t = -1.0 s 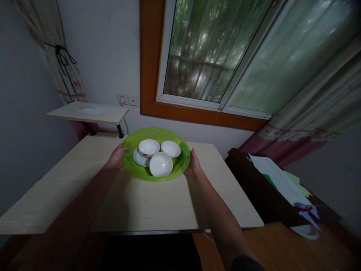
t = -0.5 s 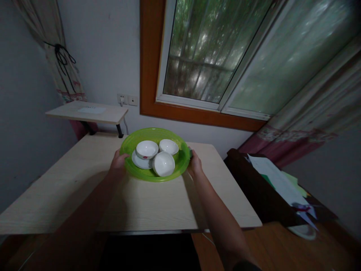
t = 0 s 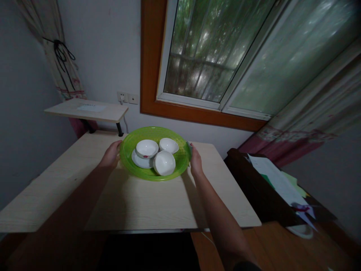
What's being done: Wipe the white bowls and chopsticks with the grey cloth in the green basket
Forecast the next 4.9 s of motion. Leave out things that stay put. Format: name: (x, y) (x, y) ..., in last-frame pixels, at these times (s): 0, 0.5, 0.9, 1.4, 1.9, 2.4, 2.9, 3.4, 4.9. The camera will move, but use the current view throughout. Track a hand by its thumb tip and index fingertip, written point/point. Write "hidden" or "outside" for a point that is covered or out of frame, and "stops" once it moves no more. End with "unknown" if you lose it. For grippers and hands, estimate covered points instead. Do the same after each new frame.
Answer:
grey cloth: (189, 151) (185, 149) (185, 148) (186, 152) (187, 155) (188, 146) (189, 161) (189, 149) (189, 152)
left hand: (122, 141)/(125, 141) (134, 142)/(137, 138) (134, 146)/(138, 137) unknown
right hand: (194, 147)/(190, 144) (185, 149)/(184, 144) (183, 144)/(180, 144) (184, 146)/(180, 145) (182, 155)/(180, 152) (189, 141)/(179, 141) (194, 157)/(183, 153) (195, 144)/(181, 143) (192, 146)/(178, 145)

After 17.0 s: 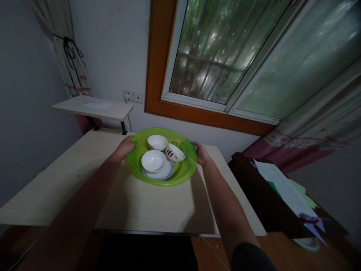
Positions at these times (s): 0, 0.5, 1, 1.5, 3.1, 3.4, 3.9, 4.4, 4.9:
grey cloth: (193, 148) (193, 155) (196, 157) (196, 157) (194, 158) (192, 149) (196, 158) (195, 156) (193, 152)
right hand: (193, 142)/(187, 143) (194, 152)/(186, 151) (199, 150)/(188, 150) (200, 151)/(187, 149) (197, 153)/(186, 151) (196, 143)/(185, 144) (201, 154)/(188, 153) (201, 150)/(186, 150) (198, 144)/(184, 144)

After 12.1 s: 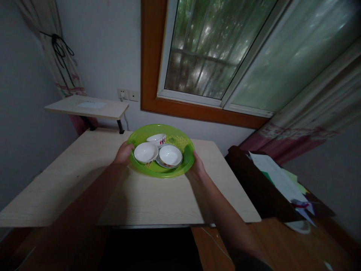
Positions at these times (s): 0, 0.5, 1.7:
right hand: (192, 149)/(184, 148) (195, 141)/(184, 143) (197, 141)/(185, 141)

